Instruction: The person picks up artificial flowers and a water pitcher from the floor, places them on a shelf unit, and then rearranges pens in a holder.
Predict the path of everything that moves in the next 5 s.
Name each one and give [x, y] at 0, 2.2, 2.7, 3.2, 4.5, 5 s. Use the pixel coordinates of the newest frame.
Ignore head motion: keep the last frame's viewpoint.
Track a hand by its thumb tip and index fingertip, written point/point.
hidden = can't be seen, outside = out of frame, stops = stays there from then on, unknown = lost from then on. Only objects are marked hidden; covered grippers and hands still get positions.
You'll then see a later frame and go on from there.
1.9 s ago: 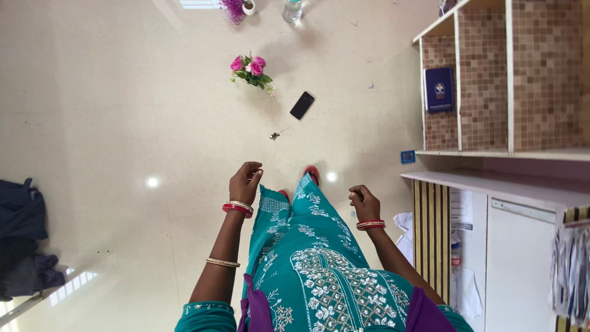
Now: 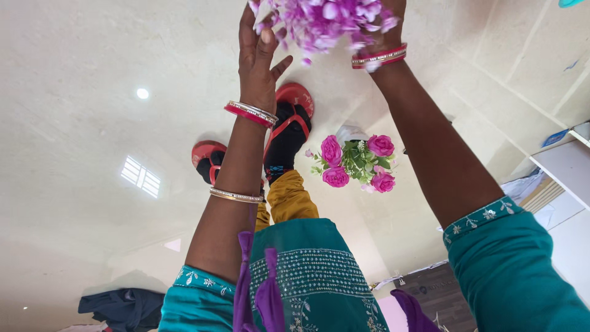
purple artificial flowers in white vase: [324, 20] [255, 111] [237, 142] [220, 191] [580, 324] outside
black smartphone: hidden hidden [408, 232] [291, 296] outside outside
left hand: [270, 32]/[258, 4] [262, 116]/[254, 97] [244, 188]/[244, 157] [234, 237]/[248, 196] outside outside

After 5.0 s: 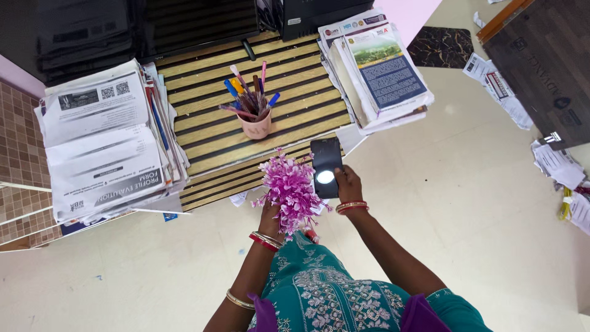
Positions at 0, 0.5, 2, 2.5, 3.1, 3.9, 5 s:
purple artificial flowers in white vase: [289, 193] [310, 163] outside outside outside outside outside
black smartphone: [326, 168] [324, 105] [341, 64] stops
left hand: [282, 199]/[282, 188] [300, 168]/[300, 160] outside outside outside outside outside
right hand: [336, 172]/[333, 175] [328, 111]/[329, 112] outside outside outside outside outside

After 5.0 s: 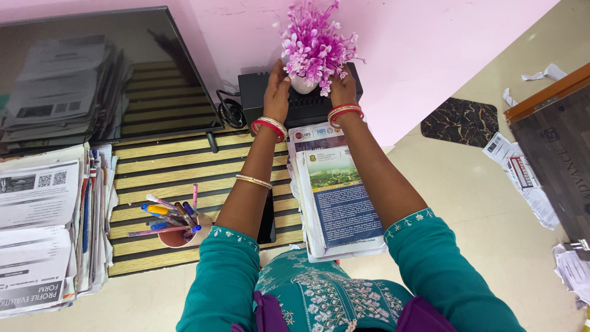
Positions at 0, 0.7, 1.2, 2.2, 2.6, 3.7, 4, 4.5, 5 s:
black smartphone: [267, 219] [267, 219] [267, 219] [261, 228] [321, 227] stops
left hand: [286, 77]/[282, 63] [306, 85]/[283, 54] [303, 93]/[279, 66] [264, 261]/[247, 240] [188, 292]/[171, 288] outside outside outside outside
right hand: [332, 73]/[331, 61] [328, 75]/[334, 62] [334, 80]/[339, 67] [274, 264]/[269, 236] [215, 277]/[211, 245] outside/[186, 315] outside outside outside

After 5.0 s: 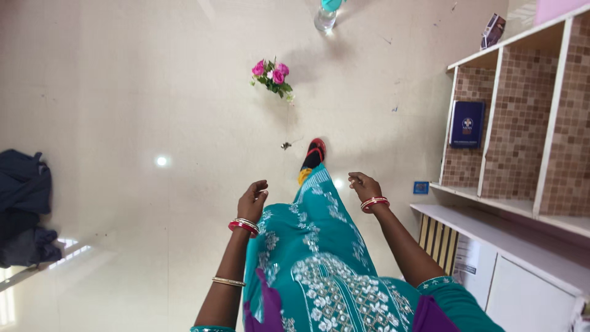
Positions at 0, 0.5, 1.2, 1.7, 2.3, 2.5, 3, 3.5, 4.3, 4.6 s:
pink artificial roses in white pot: [272, 77] [272, 77] [299, 88] [396, 123] [521, 210] [535, 246] outside outside outside outside
left hand: [265, 191]/[264, 181] [275, 134]/[269, 123] [290, 115]/[288, 106] [362, 133]/[363, 122] [459, 179]/[473, 169] [471, 210]/[486, 198] [537, 282]/[557, 275] outside outside outside
right hand: [354, 179]/[350, 174] [322, 104]/[316, 97] [314, 99]/[311, 89] [411, 130]/[409, 114] [483, 216]/[516, 205] [487, 243]/[515, 235] [544, 308]/[572, 307] outside outside outside

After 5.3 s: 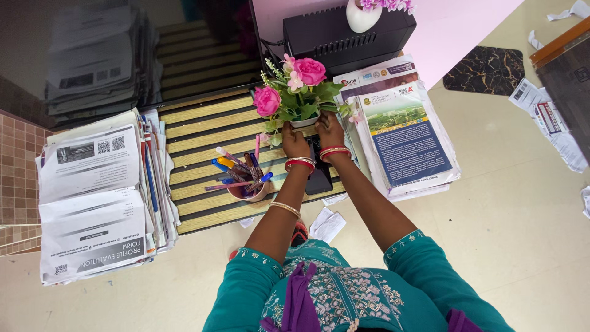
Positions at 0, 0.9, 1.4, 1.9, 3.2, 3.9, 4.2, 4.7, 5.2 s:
pink artificial roses in white pot: [297, 94] [293, 93] [293, 99] [293, 109] [296, 88] [285, 106] [276, 104] [283, 98] [283, 94]
left hand: [297, 130]/[287, 119] [294, 132]/[286, 122] [293, 128]/[291, 125] [284, 138]/[284, 129] [284, 141]/[274, 117] [283, 136]/[260, 123] [279, 134]/[267, 123] [285, 131]/[261, 113] [285, 129]/[263, 112]
right hand: [317, 125]/[321, 109] [311, 120]/[316, 106] [317, 120]/[321, 106] [325, 119]/[322, 110] [311, 127]/[308, 119] [301, 129]/[299, 120] [298, 129]/[296, 120] [300, 122]/[298, 113] [295, 124]/[297, 115]

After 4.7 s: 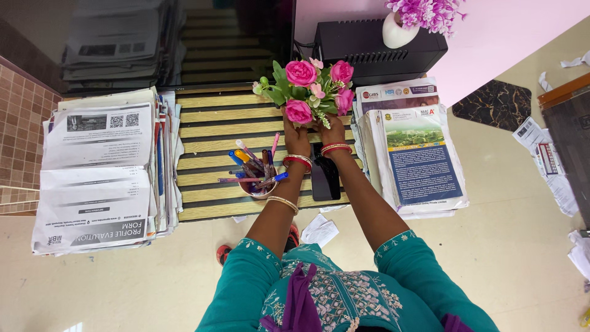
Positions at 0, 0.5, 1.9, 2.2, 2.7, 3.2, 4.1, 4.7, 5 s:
pink artificial roses in white pot: [309, 93] [309, 90] [292, 124] [292, 124] hidden hidden hidden hidden hidden
left hand: [302, 127]/[282, 106] [303, 125]/[283, 105] [248, 256]/[255, 248] [196, 308]/[200, 303] outside outside outside outside outside
right hand: [317, 121]/[317, 112] [313, 122]/[316, 114] [311, 210]/[304, 208] [260, 269]/[254, 269] outside outside outside outside outside

